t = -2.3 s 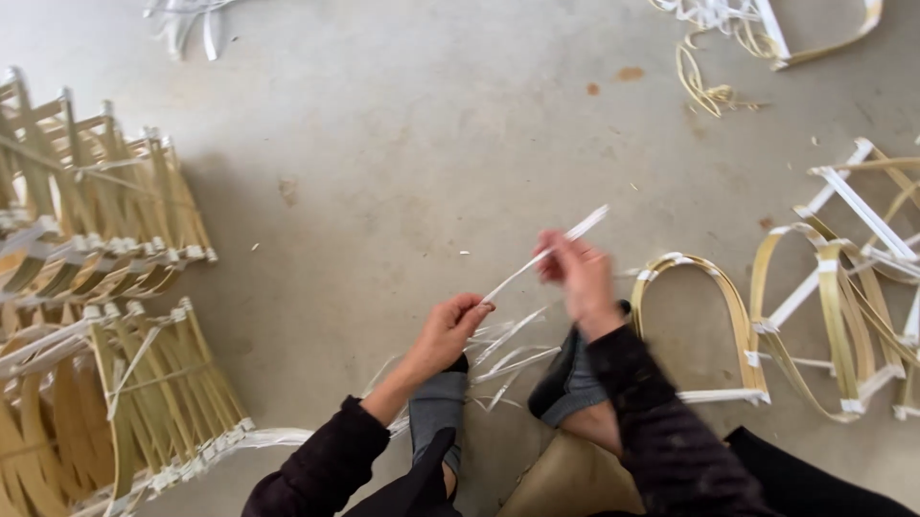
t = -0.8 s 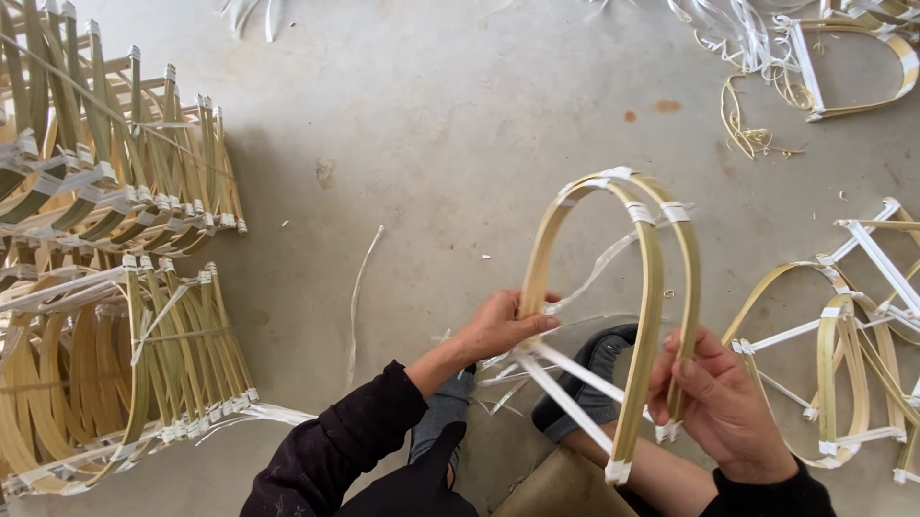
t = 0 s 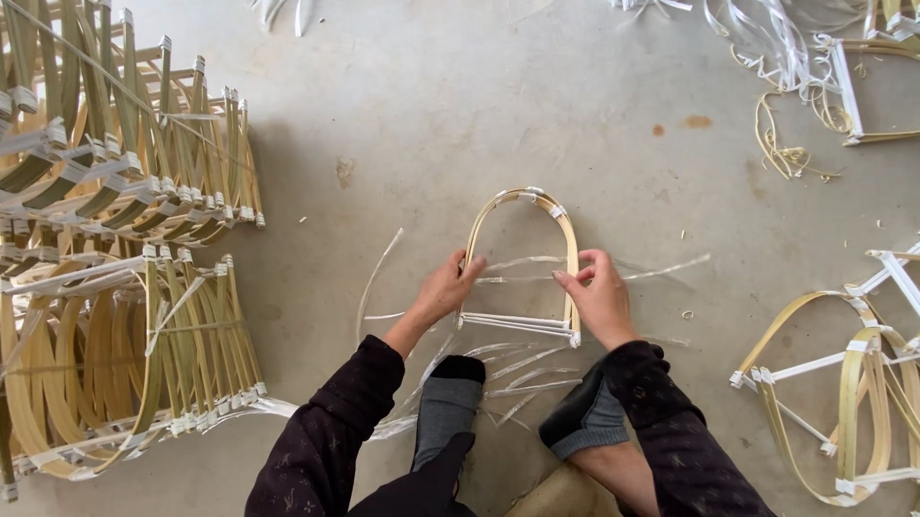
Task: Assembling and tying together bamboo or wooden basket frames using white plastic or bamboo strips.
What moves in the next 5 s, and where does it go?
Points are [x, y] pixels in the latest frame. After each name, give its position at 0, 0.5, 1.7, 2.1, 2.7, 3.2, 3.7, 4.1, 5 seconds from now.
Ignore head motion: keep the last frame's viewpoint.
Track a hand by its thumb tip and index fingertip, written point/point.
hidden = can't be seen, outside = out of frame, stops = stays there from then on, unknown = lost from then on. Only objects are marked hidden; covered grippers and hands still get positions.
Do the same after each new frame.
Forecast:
stack of U-shaped bamboo frames: [520, 266] [532, 273] [523, 266] [522, 266] [571, 272] [572, 278] [574, 262] [575, 276] [561, 267]
white plastic tying strip: [532, 260] [532, 260] [532, 260] [530, 266] [574, 296] [571, 291] [571, 276] [568, 288] [568, 288]
left hand: [480, 260]/[467, 258] [474, 253]/[476, 274] [477, 263]/[464, 267] [469, 267]/[461, 264] [516, 259]/[505, 260] [486, 270]/[516, 247] [492, 248]/[502, 227] [507, 286]/[511, 263] [503, 270]/[495, 240]
right hand: [560, 273]/[581, 258] [586, 283]/[597, 273] [593, 274]/[575, 261] [610, 282]/[616, 275] [677, 308]/[676, 308] [665, 307]/[666, 306] [665, 306]/[670, 298] [613, 291]/[619, 284] [812, 343]/[885, 345]

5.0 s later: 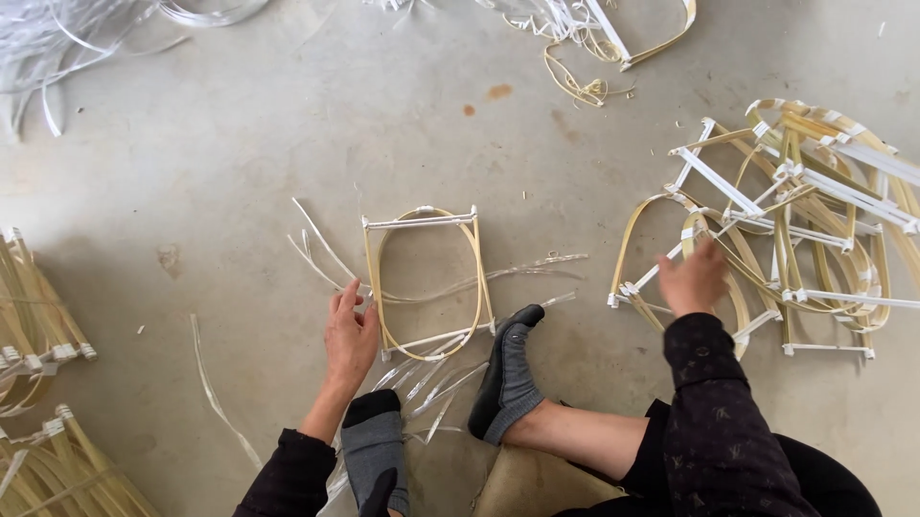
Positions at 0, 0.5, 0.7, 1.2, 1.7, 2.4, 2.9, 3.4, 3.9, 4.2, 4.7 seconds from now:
U-shaped bamboo frame: hidden [752, 174] [715, 179] [426, 291] [431, 297] hidden hidden hidden hidden hidden hidden
U-shaped bamboo frame: [683, 273] [683, 273] [683, 273] [683, 273] [632, 285] [414, 300] [407, 300] hidden hidden hidden hidden
U-shaped bamboo frame: hidden [633, 271] [633, 271] [633, 271] [605, 269] [585, 246] [588, 226] [409, 288] [420, 286] [422, 283] [407, 290]
U-shaped bamboo frame: hidden hidden hidden hidden hidden hidden hidden [727, 251] [727, 251] [712, 218] [501, 251]
left hand: [373, 307]/[355, 281] [381, 318]/[363, 288] [384, 316]/[365, 285] [363, 295]/[371, 288] [371, 312]/[370, 291] [361, 307]/[365, 293] [377, 308]/[364, 281] [344, 291]/[358, 284] [373, 298]/[359, 271] [367, 299]/[353, 273] [353, 300]/[333, 267]
right hand: [654, 261]/[701, 241] [744, 222]/[756, 199] [716, 233]/[712, 228] [500, 273]/[505, 244] [628, 278]/[632, 274] [487, 250]/[475, 249] [564, 271]/[572, 264] [450, 357]/[444, 338] [734, 266]/[759, 266] [691, 264]/[701, 275] [604, 269]/[574, 262]

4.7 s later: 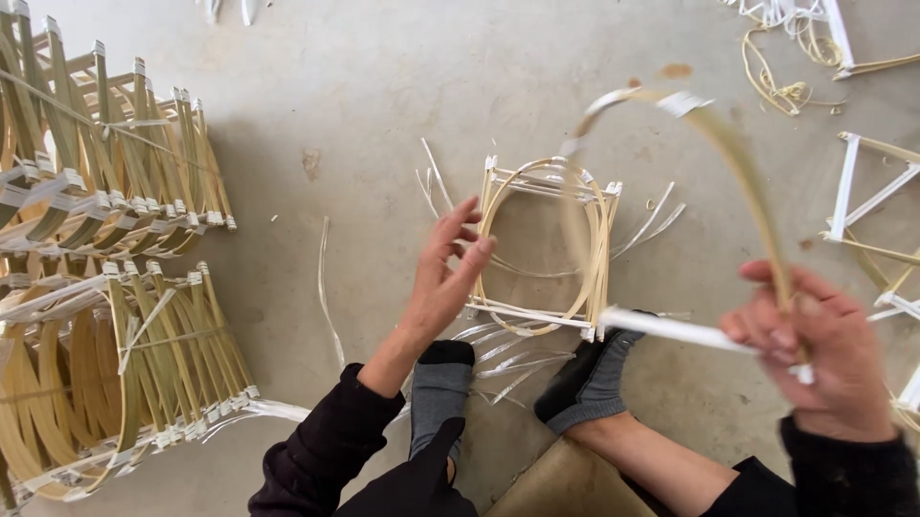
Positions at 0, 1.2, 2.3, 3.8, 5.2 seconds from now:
stack of U-shaped bamboo frames: [543, 248] [543, 248] [543, 248] [554, 252] [567, 252]
U-shaped bamboo frame: [683, 237] [551, 253] [551, 253] hidden hidden
U-shaped bamboo frame: [880, 201] outside [653, 242] [557, 249] [568, 252]
left hand: [487, 241]/[476, 203] [485, 262]/[481, 228] [486, 238]/[489, 215] [486, 258]/[482, 229] [493, 252]/[490, 224]
right hand: [789, 297]/[747, 277] [800, 273]/[871, 248] [823, 296]/[847, 269] [818, 286]/[882, 262] outside

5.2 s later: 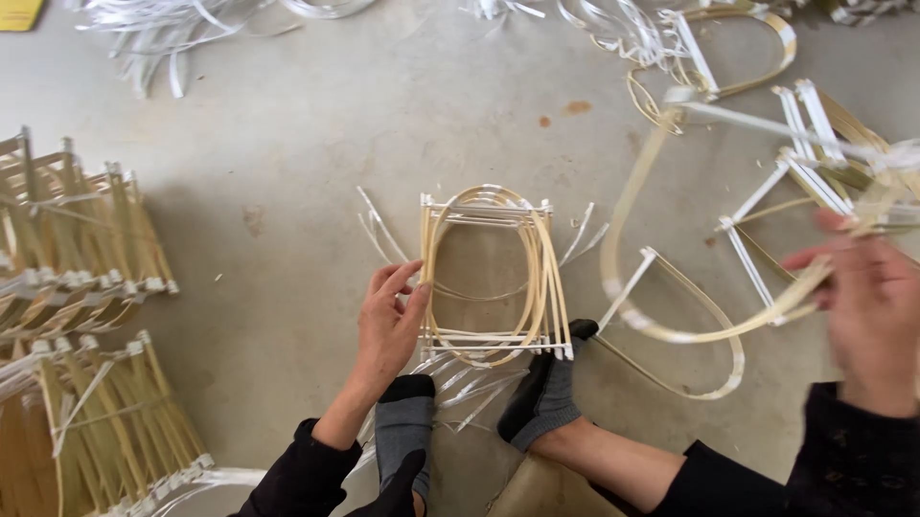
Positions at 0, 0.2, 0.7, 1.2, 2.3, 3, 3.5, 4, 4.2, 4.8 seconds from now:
U-shaped bamboo frame: [740, 215] [529, 281] [492, 277] [490, 279] hidden hidden hidden hidden hidden hidden
U-shaped bamboo frame: [671, 325] [671, 325] [671, 325] [610, 230] [492, 272] hidden hidden hidden hidden hidden
U-shaped bamboo frame: hidden hidden hidden hidden [802, 175] [513, 281] [510, 272] [511, 278] [507, 284] hidden
left hand: [425, 287]/[418, 261] [408, 274]/[424, 258] [438, 291]/[419, 253] [428, 276]/[417, 247] [419, 289]/[410, 260] [423, 282]/[426, 257] [438, 284]/[428, 255] [439, 269]/[419, 244] [432, 271]/[421, 245] [401, 263]/[403, 255]
right hand: [824, 241]/[800, 233] [614, 254]/[587, 246] [622, 346]/[626, 325] [651, 288]/[649, 272] [739, 243]/[741, 236] [633, 186]/[587, 198] [592, 251]/[587, 217] [596, 260]/[550, 256] [588, 270]/[541, 265] [628, 248]/[596, 242]

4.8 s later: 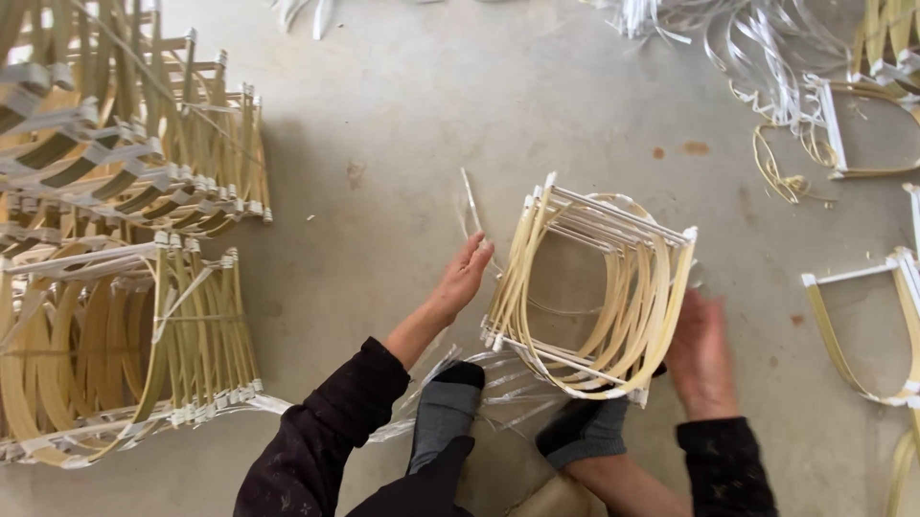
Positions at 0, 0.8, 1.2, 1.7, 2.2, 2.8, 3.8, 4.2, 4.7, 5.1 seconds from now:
white plastic tying strip: [546, 306] [469, 265] [475, 280] [481, 282] [482, 272] [514, 262] [538, 251] [540, 256] [535, 276] [547, 266]
left hand: [487, 245]/[484, 238] [420, 258]/[428, 254] [448, 290]/[468, 284] [460, 274]/[467, 270] [463, 266]/[470, 262] [470, 244]/[482, 242] [523, 270]/[534, 273] [532, 252]/[533, 269] [527, 267]/[536, 264] [527, 283]/[531, 277]
right hand: [722, 300]/[684, 285] [546, 286]/[539, 276] [527, 283]/[532, 279] [532, 274]/[536, 267] [552, 304]/[551, 301] [559, 274]/[543, 261] [536, 248]/[531, 236] [545, 263]/[543, 247] [534, 280]/[533, 276] [528, 277]/[524, 262]

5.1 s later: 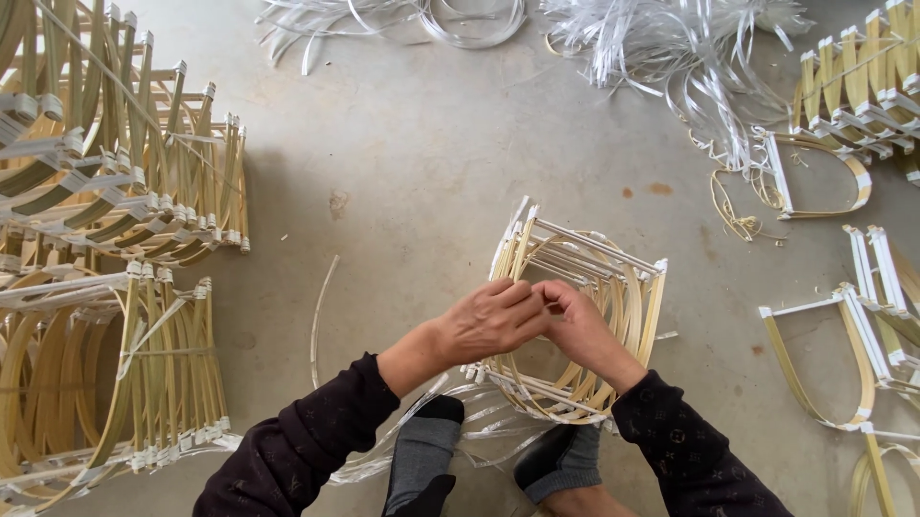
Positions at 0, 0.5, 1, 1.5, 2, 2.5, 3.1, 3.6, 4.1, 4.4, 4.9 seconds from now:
white plastic tying strip: [546, 302] [528, 289] [527, 286] [520, 300] [526, 286] [522, 287] [504, 291] [505, 287] [504, 287] [501, 294] [508, 281]
left hand: [529, 320]/[533, 313] [516, 319]/[527, 308] [499, 293]/[504, 285] [492, 271]/[502, 284] [503, 273]/[510, 284] [515, 286]/[520, 296] [485, 289]/[485, 284] [479, 284]/[483, 278] [490, 288]/[487, 278] [494, 291]/[496, 285] [514, 290]/[510, 282]
right hand: [528, 313]/[523, 298] [538, 288]/[521, 286] [553, 282]/[548, 292] [557, 276]/[553, 295] [552, 274]/[545, 276] [514, 301]/[511, 298] [517, 298]/[521, 298] [523, 297]/[521, 293] [520, 298]/[516, 292] [510, 296]/[501, 291] [517, 281]/[506, 280]

